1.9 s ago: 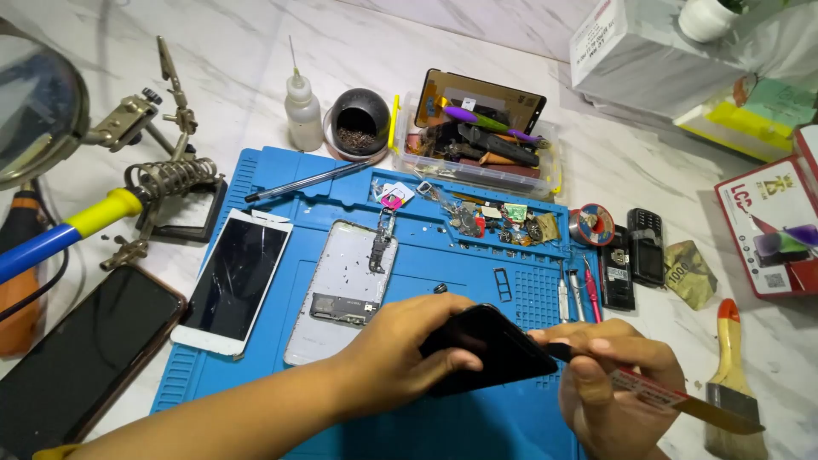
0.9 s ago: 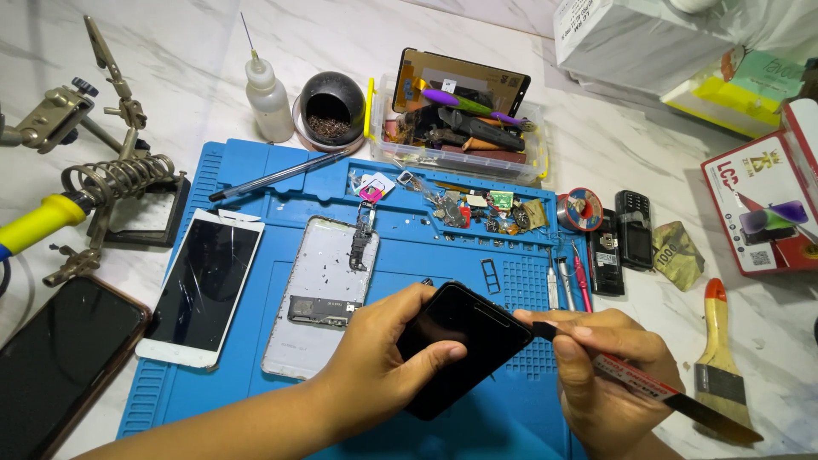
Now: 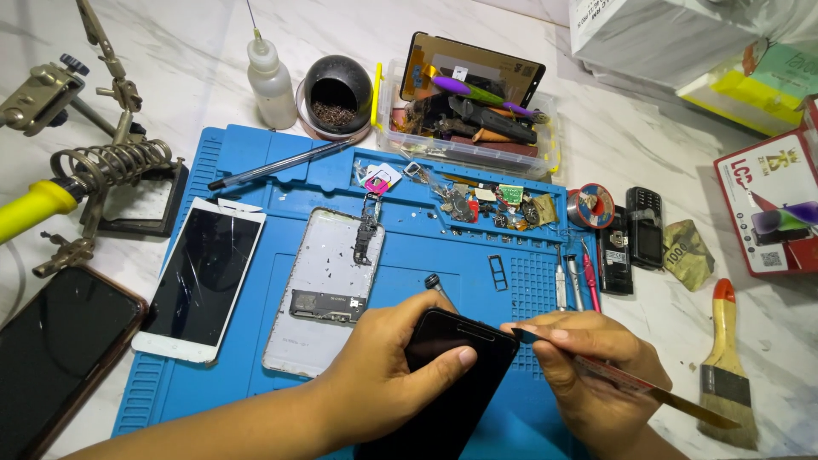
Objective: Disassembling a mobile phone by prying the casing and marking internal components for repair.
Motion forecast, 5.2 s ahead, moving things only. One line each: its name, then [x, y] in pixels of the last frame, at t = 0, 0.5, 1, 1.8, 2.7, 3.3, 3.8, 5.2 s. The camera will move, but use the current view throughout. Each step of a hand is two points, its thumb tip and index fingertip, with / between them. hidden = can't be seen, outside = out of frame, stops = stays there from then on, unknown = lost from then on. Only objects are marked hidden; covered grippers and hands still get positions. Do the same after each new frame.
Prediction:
black smartphone with exposed frame: [441, 390] [441, 390] [438, 389] [436, 392] [440, 399] [446, 401] [459, 397] [468, 395]
flat metal pry tool with red label: [624, 378] [620, 390] [617, 390] [600, 401] [601, 404] [609, 364] [617, 349] hidden
left hand: [471, 353]/[454, 346] [469, 353]/[454, 346] [468, 353]/[453, 345] [466, 356]/[452, 345] [469, 369]/[457, 348] [470, 368]/[463, 352] [476, 383]/[463, 364] [486, 400]/[467, 375]
right hand: [538, 344]/[554, 338] [535, 354]/[551, 348] [532, 351]/[548, 346] [527, 354]/[532, 349] [523, 357]/[530, 353] [527, 346]/[540, 340] [539, 354]/[550, 345] [572, 443]/[560, 422]

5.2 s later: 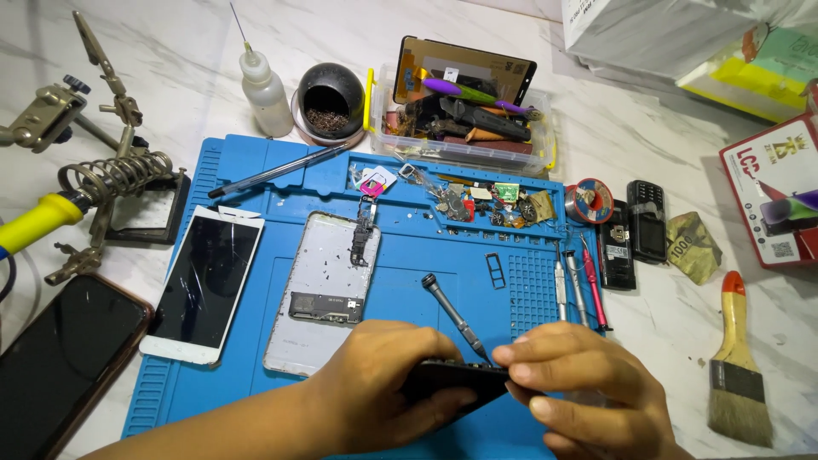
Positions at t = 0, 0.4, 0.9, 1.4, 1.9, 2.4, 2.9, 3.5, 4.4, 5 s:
black smartphone with exposed frame: [454, 390] [471, 427] [471, 430] [465, 420] [473, 417] [466, 412] [474, 439] [508, 448] outside outside
flat metal pry tool with red label: hidden hidden hidden hidden outside [674, 427] [680, 426] [676, 407] [680, 422] [677, 419]
small plastic bottle with needle tip: [266, 97] [266, 97] [266, 97] [266, 97] [266, 97] [266, 97] [266, 97] [282, 141] outside outside
left hand: [471, 394]/[453, 369] [475, 440]/[459, 410] [475, 440]/[459, 422] [478, 437]/[461, 413] [482, 437]/[472, 408] [414, 416]/[453, 326] [288, 178]/[216, 111] [321, 153]/[292, 108] outside outside
right hand: [553, 434]/[539, 413] [537, 417]/[529, 456] outside [578, 446]/[576, 439] [585, 439]/[588, 438] [578, 393]/[596, 402] [591, 401]/[597, 398] [601, 393]/[592, 386] [606, 410]/[597, 403] [608, 411]/[596, 398]

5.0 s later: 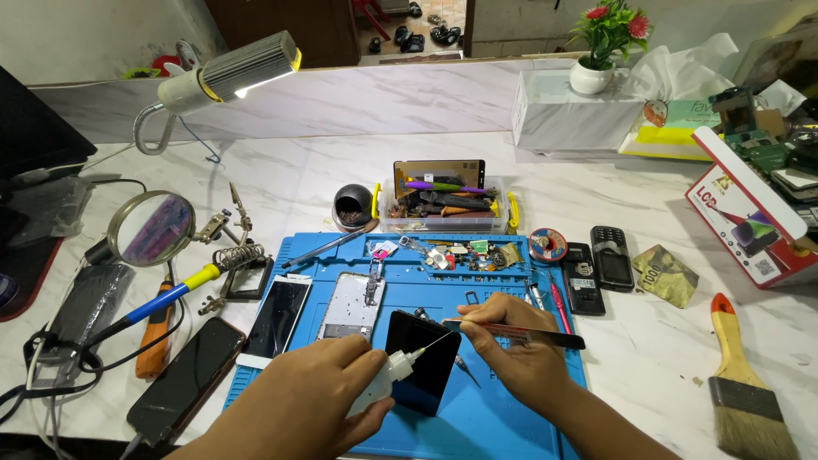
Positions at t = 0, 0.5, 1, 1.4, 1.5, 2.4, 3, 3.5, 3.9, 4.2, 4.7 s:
black smartphone with exposed frame: [423, 362] [424, 360] [424, 360] [424, 359] [424, 359] [421, 358] [412, 356] [414, 360] [398, 369] [398, 358] [402, 360]
flat metal pry tool with red label: [515, 332] [518, 332] [517, 332] [517, 332] [517, 332] [520, 334] [516, 338] [521, 352] [508, 358] [509, 354] [515, 357]
small plastic bottle with needle tip: [381, 381] [385, 374] [386, 370] [388, 365] [388, 365] [328, 302] [303, 207] [297, 212] [297, 212] [297, 212] [303, 198]
left hand: [387, 406]/[375, 377] [388, 401]/[369, 378] [386, 401]/[363, 381] [388, 400]/[363, 380] [387, 400]/[363, 381] [337, 326]/[332, 291] [310, 204]/[298, 191] [322, 296]/[327, 242] [394, 301]/[429, 294] [392, 286]/[424, 289] [314, 193]/[305, 186]
right hand: [464, 325]/[467, 326] [466, 325]/[469, 326] [466, 325]/[468, 326] [466, 326]/[469, 326] [466, 326]/[469, 326] [469, 329]/[470, 326] [463, 330]/[467, 327] [465, 341]/[471, 341] [455, 345]/[458, 339] stops

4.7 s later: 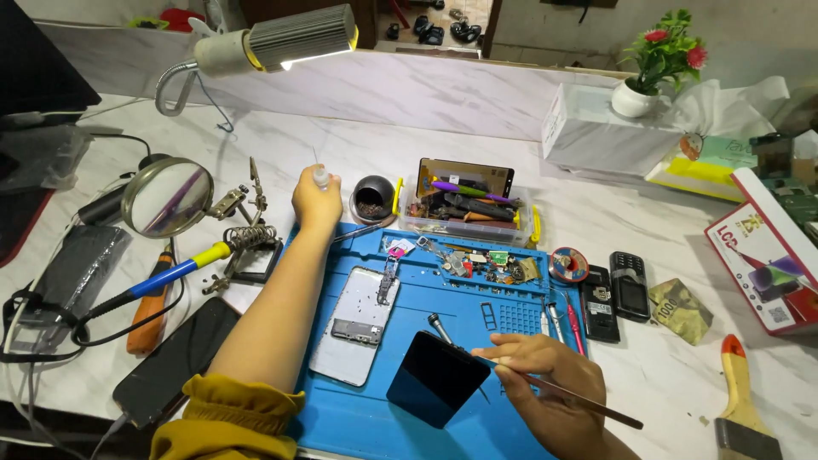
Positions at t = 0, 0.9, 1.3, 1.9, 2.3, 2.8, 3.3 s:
black smartphone with exposed frame: [437, 379] [455, 376] [458, 374] [466, 366] [431, 354] stops
flat metal pry tool with red label: [562, 392] [564, 387] [565, 389] [566, 380] [540, 346] [547, 345] [547, 355]
small plastic bottle with needle tip: [321, 183] [336, 194] stops
left hand: [333, 179]/[324, 170] [356, 185]/[306, 156] [343, 187]/[290, 127] [419, 304]/[473, 354] [437, 298]/[476, 373] [443, 301]/[480, 365] [448, 313]/[473, 376]
right hand: [498, 368]/[503, 363] [504, 363]/[505, 360] [504, 365]/[509, 362] [521, 360]/[520, 356] [488, 335]/[489, 334] [494, 340]/[494, 342] [493, 342]/[498, 349]

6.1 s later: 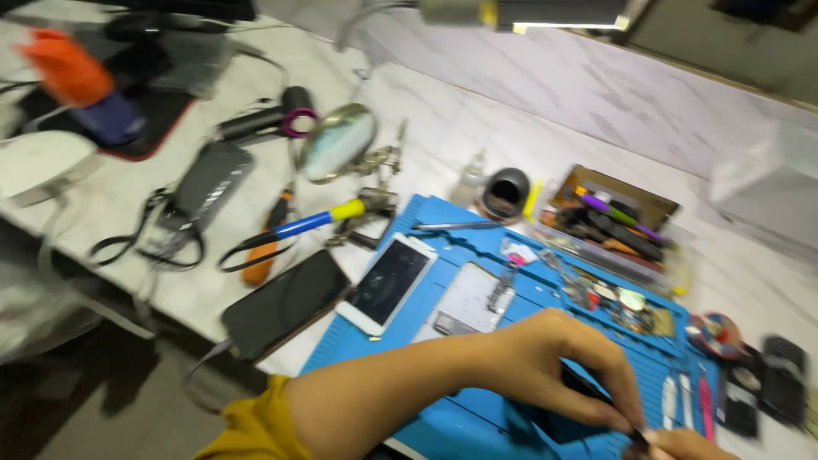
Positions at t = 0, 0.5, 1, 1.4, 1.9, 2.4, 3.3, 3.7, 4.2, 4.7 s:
black smartphone with exposed frame: [569, 409] [591, 372] [601, 383] [593, 385] [592, 386] [594, 388] [585, 383] [582, 381] [580, 378] [578, 371]
flat metal pry tool with red label: hidden [640, 427] [644, 434] outside outside outside outside outside outside outside
left hand: [617, 426]/[632, 417] [641, 418]/[634, 408] [643, 421]/[632, 413] [631, 411]/[624, 401] [631, 403]/[622, 395] [633, 392]/[623, 387] [623, 375]/[616, 371] [619, 370]/[612, 364] [618, 365]/[612, 359] [616, 355]/[613, 352]
right hand: outside/[632, 439] [649, 445]/[657, 442] [662, 457]/[656, 446] [648, 449]/[643, 441] [638, 440]/[641, 435] [631, 435]/[634, 434] [622, 428]/[622, 424] [618, 425]/[617, 420] [613, 420]/[611, 422] [609, 417]/[605, 415]

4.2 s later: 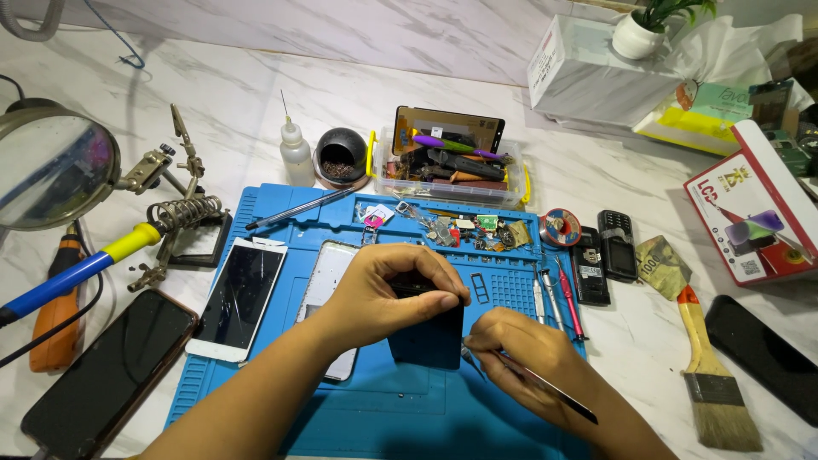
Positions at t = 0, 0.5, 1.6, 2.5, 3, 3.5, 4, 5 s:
black smartphone with exposed frame: [426, 328] [424, 322] [410, 316] [419, 301] [415, 302] [479, 331] stops
flat metal pry tool with red label: [532, 377] [527, 370] [518, 342] [522, 352] [518, 358] [591, 366] [615, 370] [607, 377]
left hand: [456, 301]/[450, 297] [453, 292]/[451, 289] [417, 254]/[411, 255] [425, 239]/[405, 247] [424, 244]/[402, 253] [480, 326]/[468, 295] [482, 332]/[474, 310] [481, 329]/[475, 303]
right hand: [475, 351]/[473, 353] [472, 348]/[469, 348] [463, 342]/[462, 347] [468, 332]/[463, 328] [466, 336]/[461, 324] [531, 331]/[535, 320] [554, 331]/[554, 331] [545, 333]/[545, 327]

